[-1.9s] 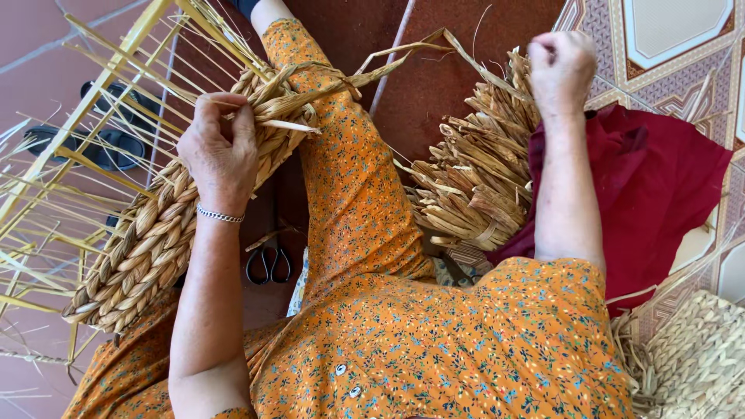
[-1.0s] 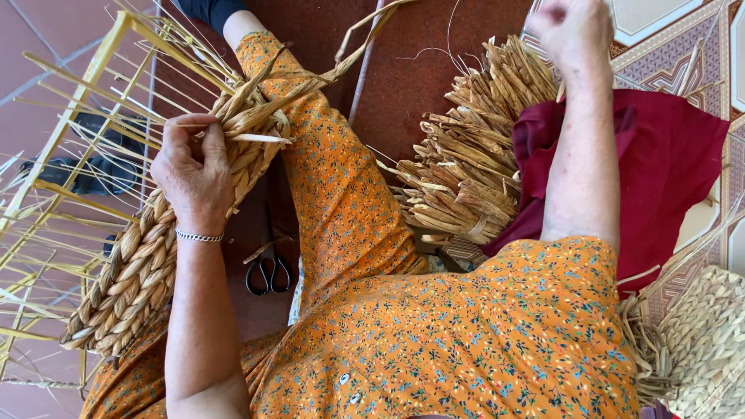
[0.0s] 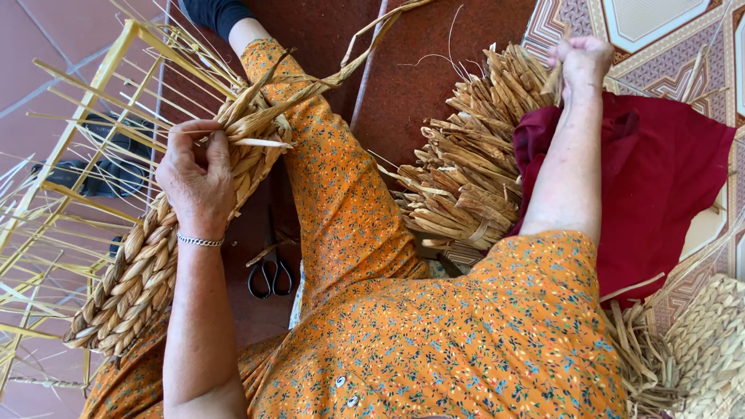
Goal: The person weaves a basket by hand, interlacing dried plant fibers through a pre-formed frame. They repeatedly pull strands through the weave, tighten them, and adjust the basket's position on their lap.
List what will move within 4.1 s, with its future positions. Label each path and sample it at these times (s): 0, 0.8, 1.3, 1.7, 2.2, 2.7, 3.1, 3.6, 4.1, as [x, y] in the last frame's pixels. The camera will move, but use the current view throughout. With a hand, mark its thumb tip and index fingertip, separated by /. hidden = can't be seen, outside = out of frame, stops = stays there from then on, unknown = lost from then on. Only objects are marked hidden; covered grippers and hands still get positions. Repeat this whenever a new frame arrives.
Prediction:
partly woven basket on a yellow frame: [140, 209] [82, 221] [63, 234] [70, 229] [81, 236] [85, 234] [84, 239] [89, 236] [105, 225]
long dried fiber weaving strands: [338, 77] [242, 89] [240, 66] [243, 61] [209, 132] [255, 74] [243, 48] [226, 100] [231, 106]
left hand: [218, 132]/[211, 127] [175, 139]/[166, 137] [167, 162]/[158, 159] [150, 125]/[119, 113] [183, 143]/[171, 125] [178, 123]/[172, 122] [186, 125]/[172, 124] [163, 104]/[152, 115] [172, 112]/[183, 107]
right hand: [559, 37]/[559, 30] [198, 59]/[189, 58] [161, 133]/[161, 119] [155, 119]/[160, 106] [217, 141]/[214, 128] [291, 52]/[288, 33] [315, 4]/outside [185, 49]/[178, 42] [181, 84]/[170, 69]

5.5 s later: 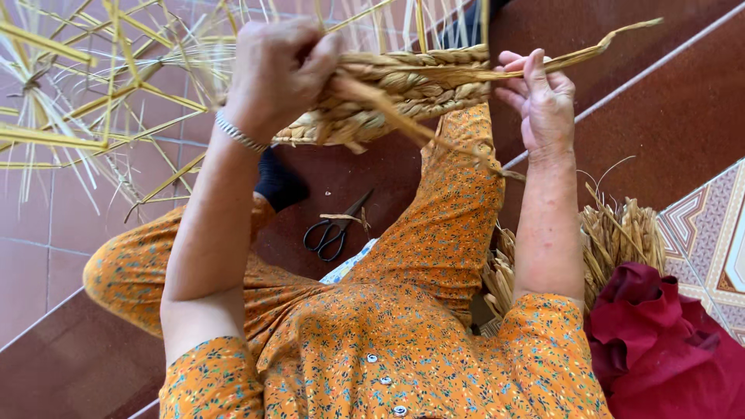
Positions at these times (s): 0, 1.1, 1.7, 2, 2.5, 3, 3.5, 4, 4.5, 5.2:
partly woven basket on a yellow frame: [367, 76] [372, 170] [329, 173] [327, 163] [320, 167] [328, 153] [325, 158] [326, 158] [362, 150] [352, 163]
long dried fiber weaving strands: [477, 76] [409, 189] [343, 201] [289, 199] [317, 200] [300, 195] [322, 193] [319, 195] [362, 199] [356, 217]
left hand: [326, 39]/[306, 62] [273, 193]/[268, 177] [283, 187]/[282, 198] [268, 180]/[278, 199] [282, 200]/[263, 168] [317, 211]/[302, 206] [293, 216]/[288, 202] [288, 222]/[283, 219] [313, 169]/[307, 162] [318, 192]/[321, 182]
right hand: [539, 54]/[511, 70] [516, 164]/[508, 184] [280, 246]/[260, 216] [284, 200]/[275, 191] [342, 193]/[335, 186] [306, 189]/[296, 181] [332, 193]/[336, 175] [310, 195]/[333, 185] [383, 196]/[397, 194] [368, 240]/[373, 226]

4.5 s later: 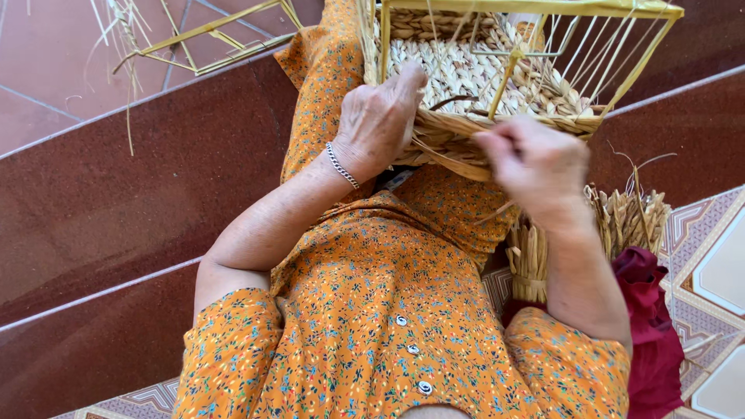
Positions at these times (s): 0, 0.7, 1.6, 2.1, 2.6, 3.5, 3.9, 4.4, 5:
partly woven basket on a yellow frame: [483, 79] [477, 91] [463, 104] [447, 132] [460, 125] [471, 124] [510, 112] [498, 82] [498, 85]
long dried fiber weaving strands: [460, 134] [455, 151] [446, 149] [458, 176] [467, 175] [476, 172] [529, 164] [572, 137] [563, 135]
left hand: [413, 85]/[415, 74] [424, 112]/[431, 102] [415, 152]/[417, 145] [380, 133]/[374, 129] [380, 141]/[373, 137] [393, 140]/[391, 137] [440, 139]/[444, 132] [439, 153]/[450, 140] [453, 111]/[462, 66]
right hand: [483, 137]/[497, 138] [456, 178]/[469, 165] [443, 126]/[475, 128] [575, 178]/[577, 184] [647, 205]/[644, 207] [617, 211]/[616, 213] [648, 162]/[635, 154] [469, 134]/[468, 117] [475, 143]/[476, 132]

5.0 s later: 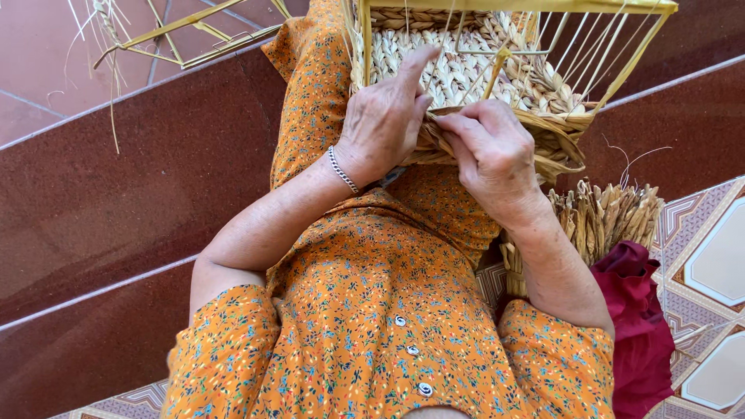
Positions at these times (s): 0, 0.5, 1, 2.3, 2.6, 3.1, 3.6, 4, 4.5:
partly woven basket on a yellow frame: [466, 70] [478, 67] [489, 70] [491, 66] [486, 75] [474, 83] [468, 82] [456, 79] [446, 90]
long dried fiber weaving strands: [530, 120] [481, 141] [476, 131] [494, 129] [519, 136] [496, 155] [486, 50] [476, 49] [488, 86]
left hand: [423, 98]/[429, 51] [470, 96]/[450, 90] [431, 112]/[471, 88] [467, 96]/[459, 92] [468, 96]/[478, 40] [446, 109]/[472, 84] [457, 107]/[455, 74] [441, 122]/[445, 101] [384, 127]/[379, 112]
right hand: [445, 129]/[445, 118] [482, 149]/[488, 136] [483, 159]/[502, 148] [507, 122]/[526, 125] [555, 139]/[601, 122] [502, 170]/[516, 154] [550, 118]/[569, 111] [473, 96]/[461, 80] [500, 102]/[486, 92]

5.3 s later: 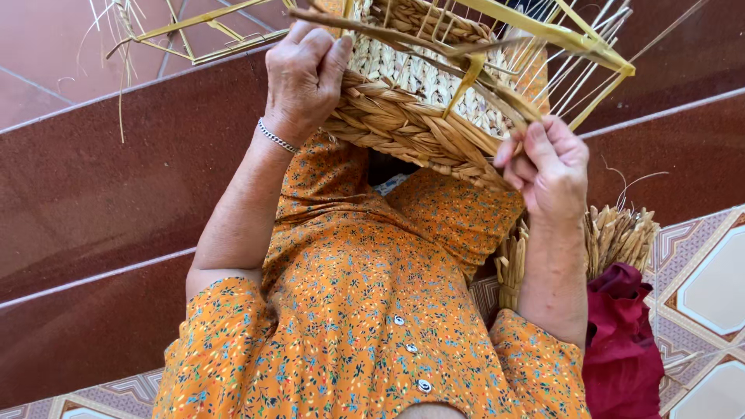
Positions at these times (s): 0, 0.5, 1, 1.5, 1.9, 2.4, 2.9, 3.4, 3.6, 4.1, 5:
partly woven basket on a yellow frame: [442, 87] [452, 86] [444, 100] [433, 105] [437, 108] [441, 109] [435, 109] [426, 111] stops
long dried fiber weaving strands: [501, 93] [563, 137] [569, 190] [506, 177] [487, 171] [490, 177] [467, 184] [476, 181] [476, 189] [483, 191] [509, 189]
left hand: [350, 34]/[328, 55] [376, 39]/[357, 51] [357, 61]/[344, 53] [467, 131]/[464, 128] [451, 151]/[480, 137] [472, 174]/[498, 136] [457, 144]/[465, 139] [462, 148]/[477, 133] [476, 155]/[482, 151] [453, 164]/[489, 151] [485, 187]/[476, 165]
right hand: [534, 125]/[518, 134] [607, 146]/[601, 140] [651, 223]/[640, 209] [459, 178]/[472, 173] [498, 179]/[508, 166] [507, 160]/[510, 151] [471, 174]/[489, 181] [466, 189]/[481, 192] [474, 195]/[486, 194] [482, 213]/[494, 196] [525, 186]/[516, 182]

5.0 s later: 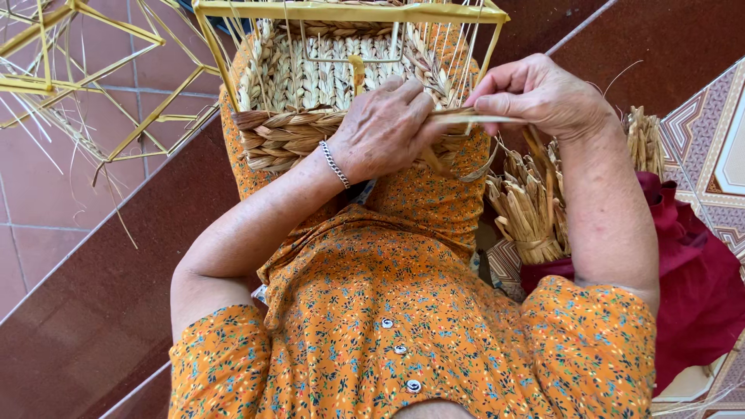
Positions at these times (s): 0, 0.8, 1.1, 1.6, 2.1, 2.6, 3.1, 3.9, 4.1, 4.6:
partly woven basket on a yellow frame: [349, 81] [342, 89] [343, 88] [346, 88] [345, 88] [345, 91] [345, 107] [386, 100] [378, 100] [371, 92]
long dried fiber weaving strands: [466, 119] [435, 137] [429, 137] [434, 133] [451, 129] [450, 137] [434, 156] [470, 151] [478, 146] [458, 136]
left hand: [439, 127]/[421, 109] [407, 134]/[405, 123] [409, 113]/[403, 102] [407, 112]/[417, 95] [417, 150]/[444, 102] [430, 124]/[437, 94] [418, 132]/[417, 125] [439, 133]/[444, 125] [437, 132]/[443, 125] [438, 146]/[440, 137]
right hand: [481, 108]/[472, 109] [448, 126]/[462, 115] [428, 125]/[460, 127] [427, 143]/[442, 144] [462, 130]/[465, 117] [468, 127]/[468, 111] [444, 136]/[453, 136] [586, 148]/[592, 150] [559, 128]/[564, 130] [452, 120]/[473, 121]

